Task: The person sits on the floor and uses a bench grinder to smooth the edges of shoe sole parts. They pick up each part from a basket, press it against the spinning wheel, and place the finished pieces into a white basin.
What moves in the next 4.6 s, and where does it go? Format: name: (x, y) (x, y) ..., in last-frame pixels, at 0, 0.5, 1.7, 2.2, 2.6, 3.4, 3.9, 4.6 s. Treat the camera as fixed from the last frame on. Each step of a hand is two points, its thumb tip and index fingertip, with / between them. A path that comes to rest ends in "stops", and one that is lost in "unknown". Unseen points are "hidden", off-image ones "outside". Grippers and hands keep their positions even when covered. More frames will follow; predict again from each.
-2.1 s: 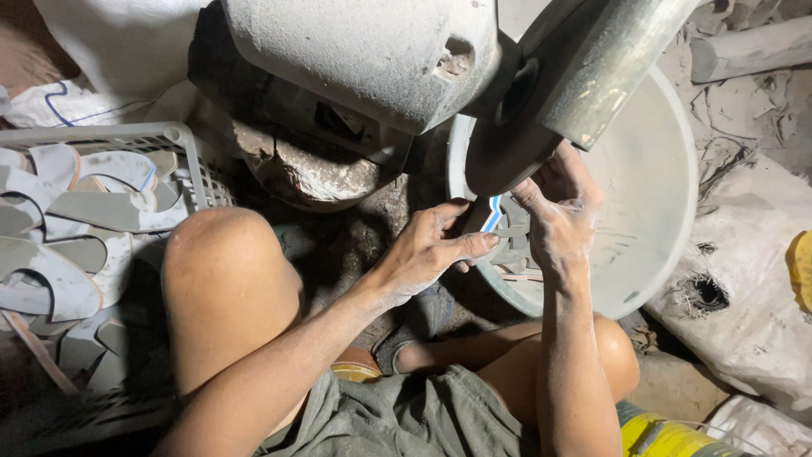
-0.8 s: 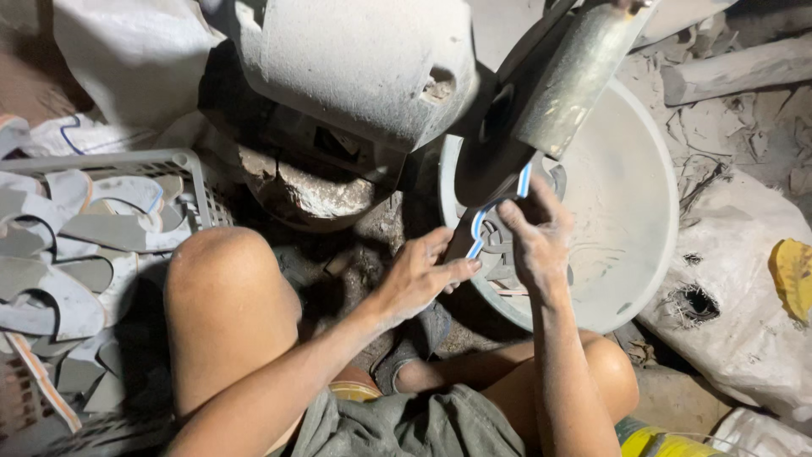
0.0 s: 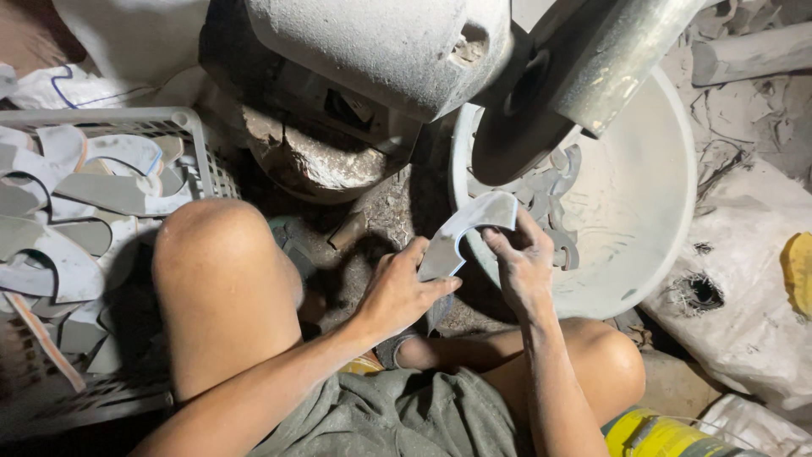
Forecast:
curved gray sole piece with blue stripe: (467, 222) (479, 204) (258, 199) hidden hidden hidden hidden hidden
left hand: (451, 285)/(437, 264) (469, 253)/(447, 222) (247, 294)/(210, 236) (212, 313)/(161, 290) (336, 363)/(322, 322) (458, 358)/(467, 321) (451, 258)/(438, 247) (504, 263)/(501, 231)
right hand: (484, 231)/(491, 205) (497, 183)/(511, 154) (499, 314)/(489, 292) (500, 326)/(493, 306) (498, 354)/(491, 337) (534, 192)/(545, 190) (547, 201)/(544, 192) (567, 204)/(566, 184)

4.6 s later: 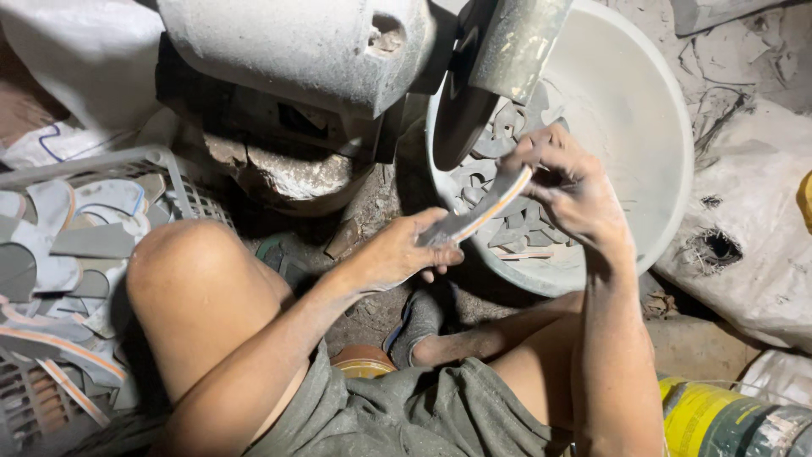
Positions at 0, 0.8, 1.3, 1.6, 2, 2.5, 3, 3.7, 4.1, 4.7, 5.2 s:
curved gray sole piece with orange stripe: (488, 207) (442, 186) (438, 186) (436, 202) (438, 249) (448, 196) (433, 205) (455, 221) (461, 185) (459, 178) (431, 202)
left hand: (458, 253)/(460, 223) (445, 210)/(443, 219) (443, 200)/(447, 208) (434, 236)/(412, 212) (430, 302)/(415, 270) (447, 219)/(432, 195) (421, 251)/(406, 226) (420, 228)/(429, 224) (461, 241)/(458, 227) (457, 240)/(434, 202) (436, 244)/(407, 212)
right hand: (508, 187)/(502, 168) (460, 153)/(456, 130) (459, 145)/(458, 135) (444, 179)/(450, 150) (451, 248)/(456, 201) (462, 168)/(464, 140) (434, 201)/(446, 172) (486, 210)/(488, 181) (471, 194)/(475, 170) (469, 169)/(472, 161) (443, 186)/(453, 147)

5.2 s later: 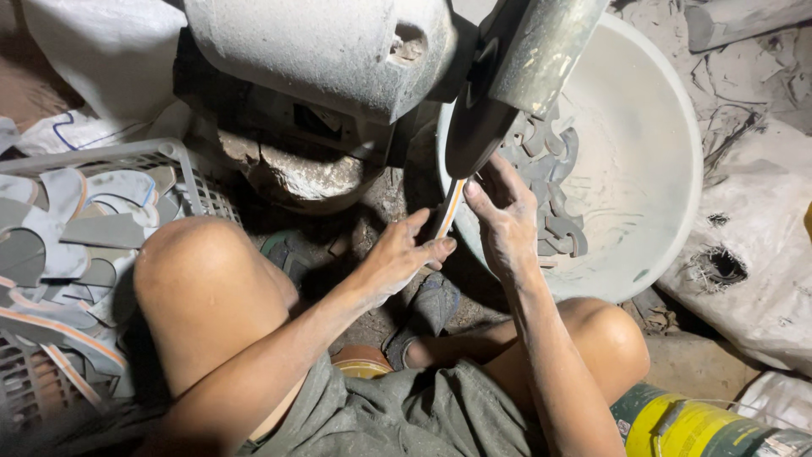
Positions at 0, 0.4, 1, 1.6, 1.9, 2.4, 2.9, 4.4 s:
curved gray sole piece with orange stripe: (452, 203) (467, 228) (490, 170) (469, 188) (466, 191) (440, 218) (464, 191) (462, 191)
left hand: (454, 245)/(423, 211) (444, 268)/(431, 221) (480, 240)/(471, 207) (467, 219)/(475, 207) (464, 223)/(470, 217) (434, 282)/(430, 270) (463, 248)/(459, 229) (465, 223)/(462, 205)
right hand: (467, 188)/(478, 149) (489, 222)/(500, 182) (490, 184)/(506, 149) (481, 162)/(502, 117) (475, 163)/(493, 125) (441, 231)/(451, 206) (483, 187)/(495, 150) (481, 162)/(499, 125)

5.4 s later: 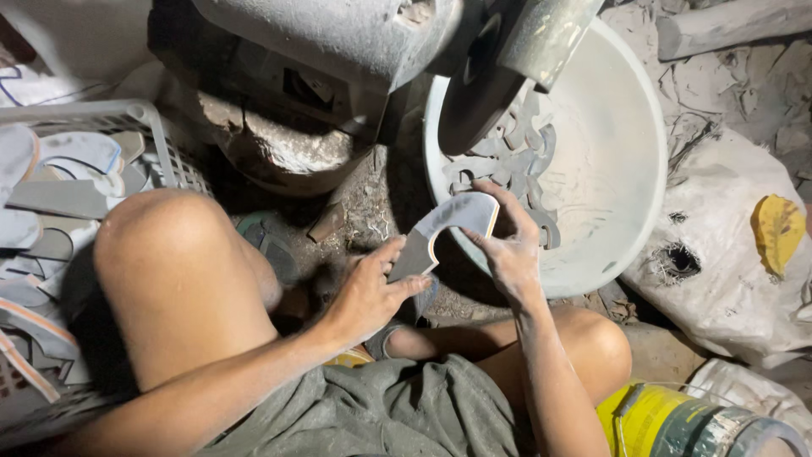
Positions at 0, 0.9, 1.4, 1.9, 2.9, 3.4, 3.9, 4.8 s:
curved gray sole piece with orange stripe: (441, 221) (55, 267) stops
curved gray sole piece with orange stripe: hidden hidden (471, 205) (483, 183) (456, 170) (453, 188) (460, 214) (447, 195)
left hand: (428, 282)/(418, 243) (413, 244)/(418, 243) (465, 217)/(452, 204) (468, 224)/(463, 195) (463, 180)/(462, 189) (440, 233)/(419, 201) (446, 261)/(429, 219) (433, 251)/(408, 212)
right hand: (462, 230)/(478, 185) (487, 200)/(505, 190) (483, 220)/(472, 210) (504, 185)/(506, 144) (482, 137)/(485, 121) (461, 183)/(468, 149) (478, 217)/(484, 165) (449, 207)/(464, 167)

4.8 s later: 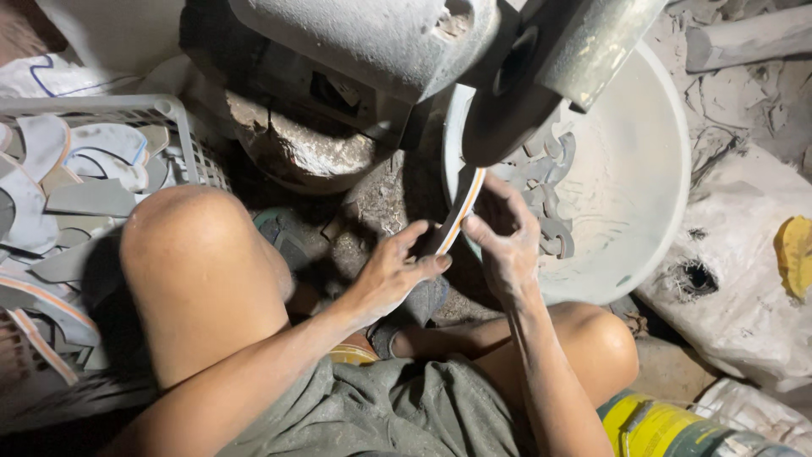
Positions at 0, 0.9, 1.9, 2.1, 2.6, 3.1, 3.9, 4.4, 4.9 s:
curved gray sole piece with orange stripe: (462, 207) (500, 171) (467, 192) (463, 196) (468, 207) (470, 185) (471, 202) (469, 192) (297, 176)
left hand: (446, 263)/(420, 221) (491, 233)/(492, 211) (467, 229)/(471, 223) (450, 250)/(448, 227) (462, 270)/(456, 251) (473, 224)/(467, 222) (463, 258)/(452, 232) (465, 234)/(453, 211) (371, 264)/(407, 192)
right hand: (464, 222)/(480, 180) (510, 174)/(520, 150) (479, 173)/(497, 140) (468, 194)/(483, 160) (487, 217)/(503, 174) (485, 159)/(501, 129) (493, 211)/(510, 175) (485, 176)/(507, 137) (503, 193)/(505, 178)

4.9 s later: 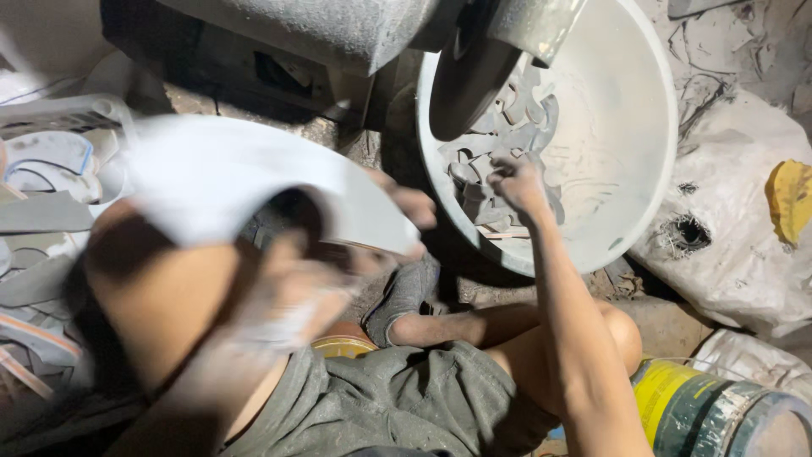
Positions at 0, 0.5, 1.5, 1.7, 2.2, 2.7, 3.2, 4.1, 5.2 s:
curved gray sole piece with orange stripe: (266, 165) (74, 218) outside stops
curved gray sole piece with orange stripe: hidden hidden (480, 155) (460, 166) (455, 161) (449, 179) (426, 257) (453, 161) (448, 218)
left hand: (349, 256)/(387, 178) (93, 252)/outside (462, 197)/(435, 170) (456, 185)/(443, 178) (454, 173)/(438, 212) (436, 223)/(416, 197) (405, 302)/(381, 260) (458, 181)/(446, 172) (427, 264)/(410, 222)
right hand: (493, 178)/(494, 163) (483, 213)/(488, 200) (503, 138)/(506, 95) (488, 131)/(490, 102) (485, 128)/(491, 111) (465, 162)/(470, 131) (448, 240)/(445, 193) (482, 130)/(483, 102) (479, 222)/(482, 176)

